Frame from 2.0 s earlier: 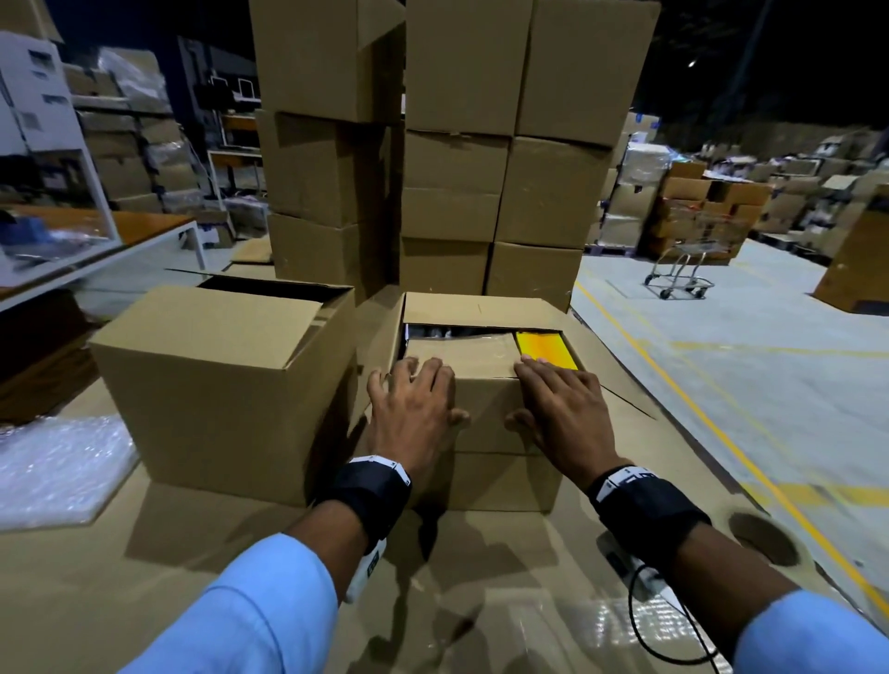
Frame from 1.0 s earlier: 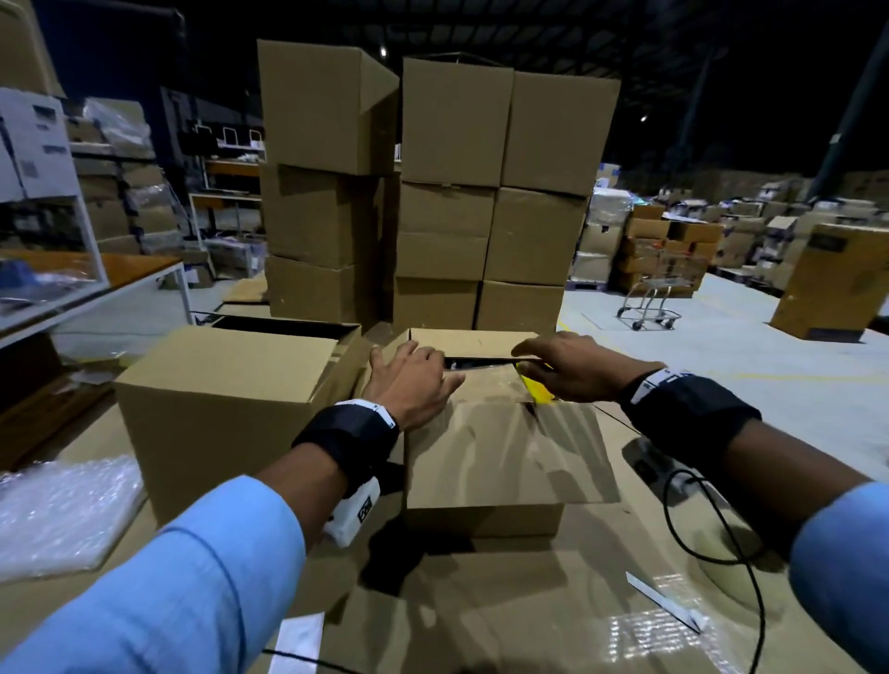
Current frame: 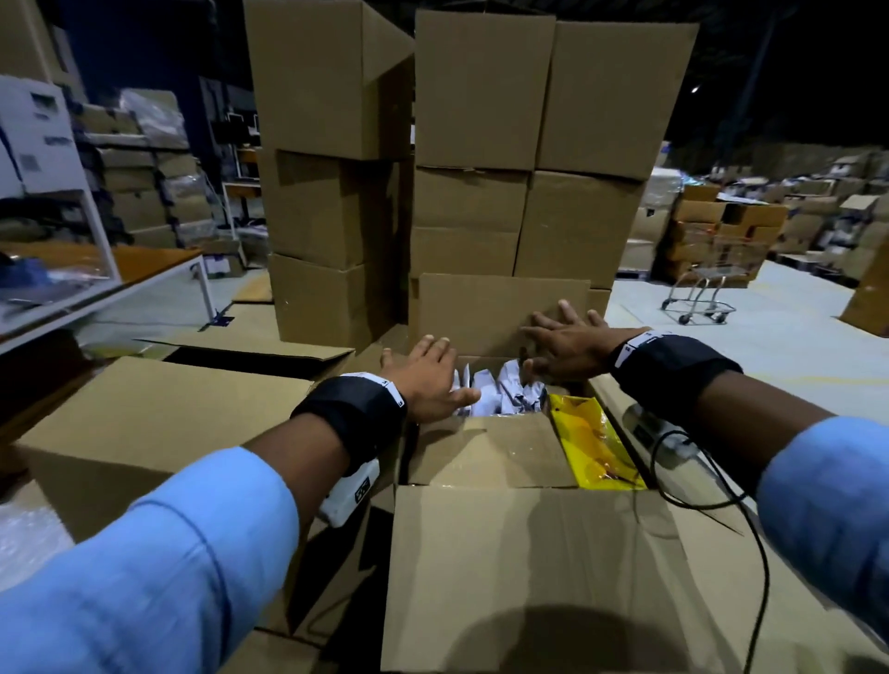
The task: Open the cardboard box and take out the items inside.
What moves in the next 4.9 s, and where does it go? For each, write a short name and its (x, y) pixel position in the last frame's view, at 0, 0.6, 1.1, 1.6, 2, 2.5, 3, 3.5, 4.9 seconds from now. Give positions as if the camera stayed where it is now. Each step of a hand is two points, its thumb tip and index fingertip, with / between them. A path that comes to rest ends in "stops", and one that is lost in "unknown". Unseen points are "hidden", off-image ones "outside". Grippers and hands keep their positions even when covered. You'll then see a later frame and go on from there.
cardboard box with packed goods: (521, 479) (525, 495) (524, 496) (521, 481) (502, 488) (506, 504) (516, 491) (522, 490) (514, 480)
left hand: (475, 388)/(452, 346) (474, 395)/(443, 358) (473, 395)/(441, 358) (470, 396)/(450, 373) (513, 543)/(475, 459) (491, 548)/(474, 463) (494, 521)/(477, 448) (501, 522)/(482, 447) (192, 430)/(200, 381)
right hand: (526, 366)/(523, 329) (519, 371)/(512, 365) (519, 369)/(513, 368) (546, 392)/(537, 374) (568, 484)/(574, 439) (565, 553)/(585, 462) (569, 532)/(588, 464) (575, 526)/(595, 455) (236, 459)/(270, 388)

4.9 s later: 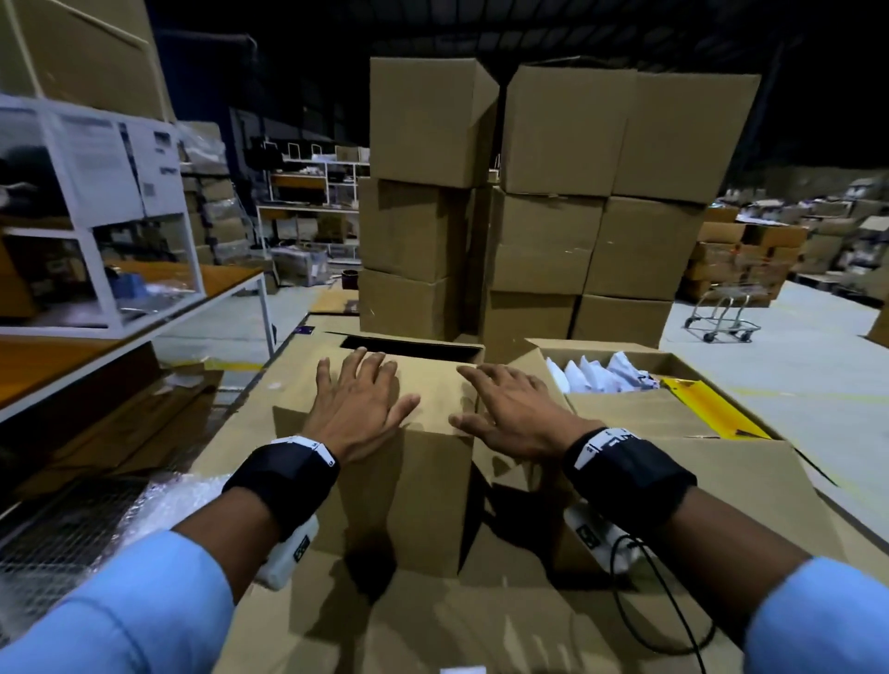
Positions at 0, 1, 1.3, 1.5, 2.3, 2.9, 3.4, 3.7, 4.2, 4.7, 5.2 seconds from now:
plain cardboard box: (389, 445) (374, 448) (373, 450) (372, 453) (365, 453) (364, 439) (371, 437) (374, 429) (383, 422) (397, 426) (376, 411)
left hand: (422, 394)/(396, 362) (423, 405)/(402, 322) (402, 396)/(383, 322) (397, 385)/(379, 333) (342, 465)/(337, 445) (388, 468)/(362, 418) (366, 465)/(350, 413) (353, 456)/(336, 398) (336, 448)/(317, 379) (347, 460)/(332, 382) (311, 431)/(310, 347)
right hand: (457, 416)/(461, 366) (433, 382)/(471, 311) (429, 427)/(426, 403) (430, 428)/(423, 414) (361, 475)/(356, 432) (442, 400)/(422, 373) (465, 390)/(436, 368) (458, 362)/(449, 345) (487, 316)/(468, 297) (466, 371)/(458, 365) (479, 371)/(483, 338)

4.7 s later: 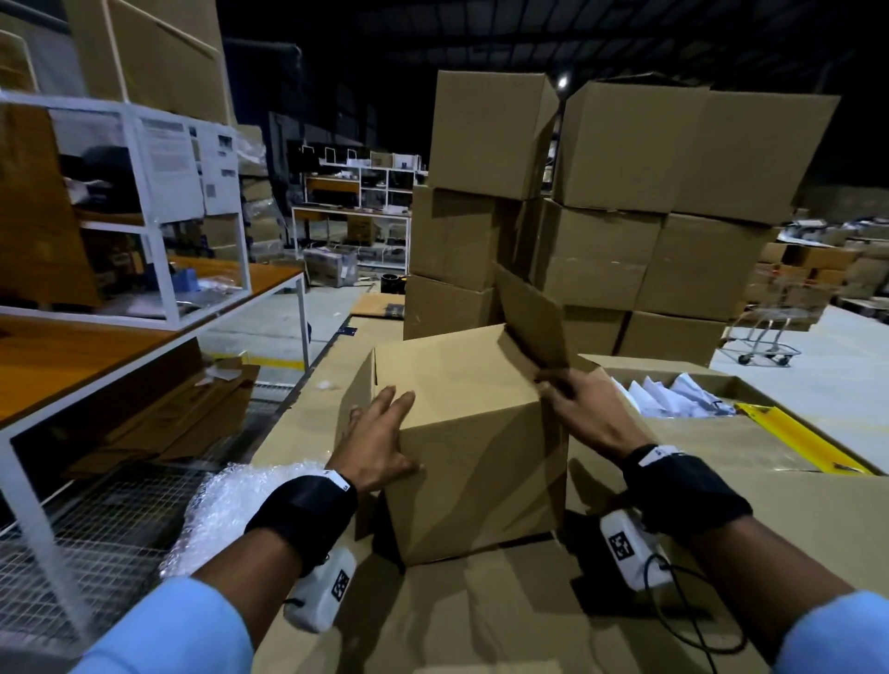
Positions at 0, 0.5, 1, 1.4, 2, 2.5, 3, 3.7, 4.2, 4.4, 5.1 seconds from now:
plain cardboard box: (465, 434) (448, 418) (403, 453) (405, 453) (405, 455) (419, 460) (440, 461) (444, 455) (447, 465) (452, 466) (454, 469)
left hand: (423, 464)/(408, 386) (394, 434)/(393, 351) (372, 464)/(354, 386) (371, 467)/(354, 390) (374, 465)/(353, 387) (385, 469)/(371, 396) (424, 424)/(400, 398) (419, 408)/(403, 378) (437, 327)/(403, 344) (429, 336)/(402, 375) (424, 481)/(411, 435)
right hand: (548, 384)/(537, 377) (563, 385)/(564, 352) (504, 437)/(527, 394) (543, 447)/(527, 412) (511, 445)/(507, 409) (515, 453)/(510, 407) (516, 426)/(527, 434) (473, 379)/(488, 370) (507, 309)/(511, 325) (504, 368)/(493, 373) (501, 476)/(497, 455)

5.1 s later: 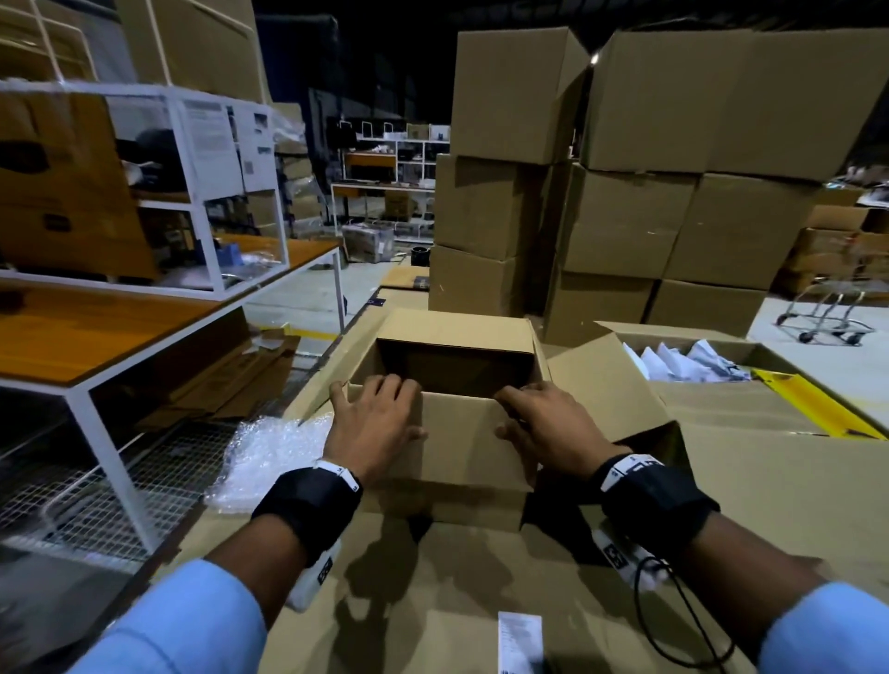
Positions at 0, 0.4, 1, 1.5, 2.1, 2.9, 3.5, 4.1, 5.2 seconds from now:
plain cardboard box: (451, 420) (451, 421) (454, 418) (450, 416) (451, 421) (450, 411) (454, 414) (447, 411) (433, 410)
left hand: (424, 430)/(414, 389) (425, 415)/(410, 394) (424, 371)/(412, 352) (421, 373)/(408, 356) (418, 374)/(407, 357) (421, 372)/(413, 365) (443, 415)/(426, 369) (435, 443)/(418, 372) (626, 393)/(604, 341)
right hand: (494, 427)/(493, 408) (494, 415)/(497, 411) (493, 349)/(478, 346) (468, 333)/(460, 288) (455, 341)/(459, 321) (462, 310)/(457, 298) (478, 438)/(486, 397) (484, 427)/(483, 376) (658, 342)/(655, 325)

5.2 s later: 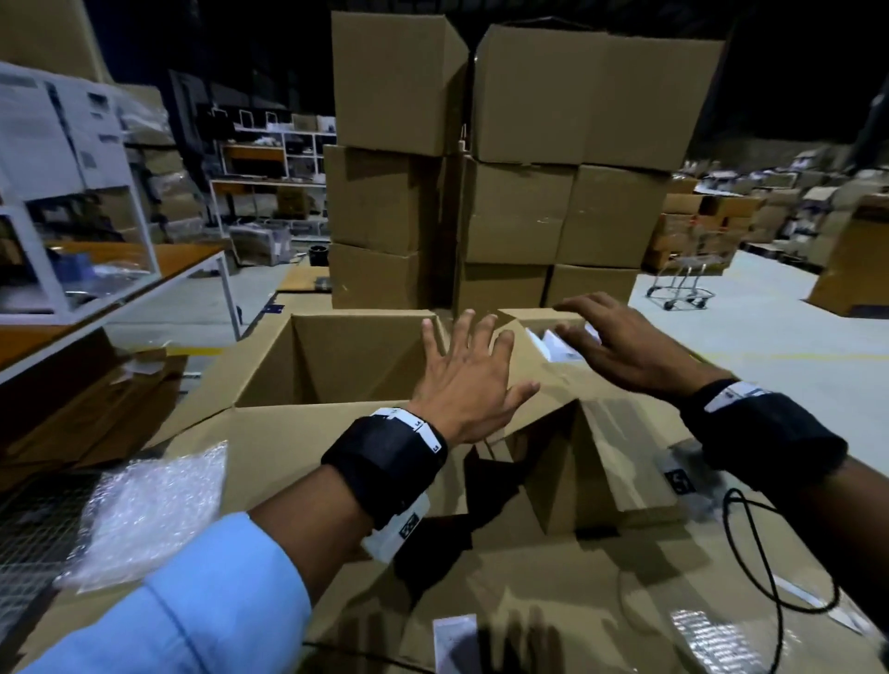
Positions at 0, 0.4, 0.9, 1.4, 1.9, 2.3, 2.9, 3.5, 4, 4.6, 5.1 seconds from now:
Super Fridge Containers box: (616, 375) (616, 375) (616, 375) (617, 380) (605, 380) (600, 383) (625, 373) (670, 340) (705, 277) (560, 222) (375, 289)
left hand: (532, 380)/(507, 331) (627, 381)/(589, 341) (639, 395)/(594, 375) (635, 396)/(602, 379) (639, 394)/(595, 386) (637, 395)/(592, 380) (642, 400)/(603, 335) (655, 373)/(612, 298) (687, 314)/(659, 223) (536, 251)/(503, 157) (310, 318)/(261, 235)
right hand: (555, 327)/(551, 311) (657, 349)/(645, 333) (686, 383)/(655, 367) (682, 390)/(638, 368) (679, 392)/(631, 367) (663, 393)/(611, 352) (672, 386)/(625, 343) (733, 302)/(682, 277) (810, 191)/(749, 161) (671, 133)/(626, 97) (416, 214)/(401, 181)

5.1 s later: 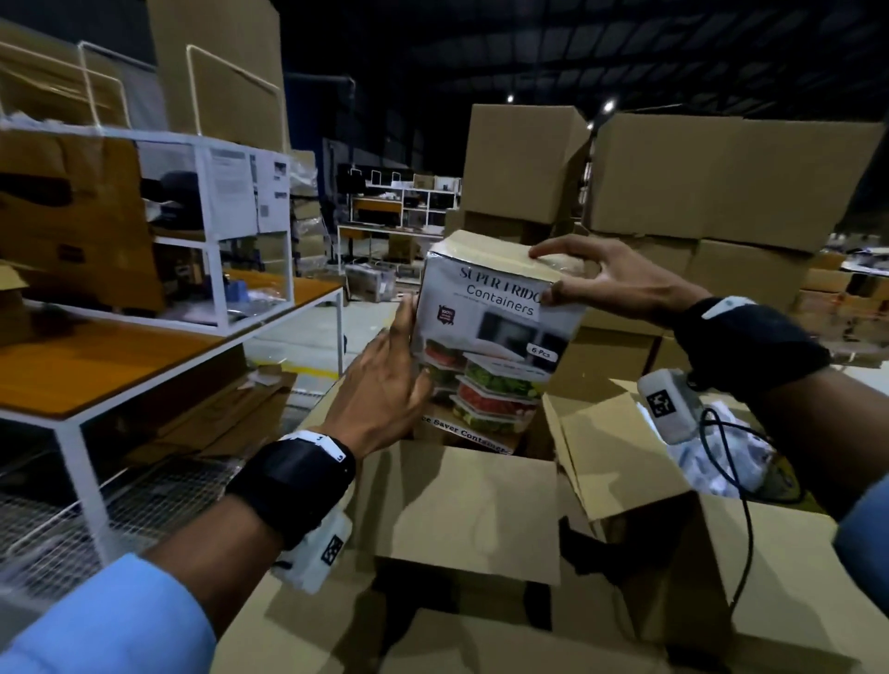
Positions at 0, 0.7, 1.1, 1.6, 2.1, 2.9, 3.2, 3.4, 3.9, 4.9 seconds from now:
Super Fridge Containers box: (493, 347) (431, 409) (430, 421) (431, 425) (432, 426) (425, 422) stops
yellow product pack: (785, 482) (785, 482) (785, 482) (785, 482) (785, 482) (785, 482) (785, 482) (785, 482) (792, 484) (751, 458)
left hand: (437, 367)/(410, 293) (398, 441)/(359, 368) (402, 451)/(396, 420) (415, 450)/(407, 421) (417, 451)/(411, 419) (433, 444)/(418, 411) (529, 450)/(512, 399) (605, 463)/(581, 408) (802, 515)/(757, 452) (825, 548)/(768, 485)
right hand: (545, 288)/(531, 256) (453, 409)/(443, 375) (449, 446)/(437, 412) (446, 427)/(441, 408) (455, 433)/(462, 404) (446, 411)/(468, 393) (525, 395)/(528, 374) (611, 415)/(611, 396) (830, 466)/(823, 468) (805, 495)/(837, 495)

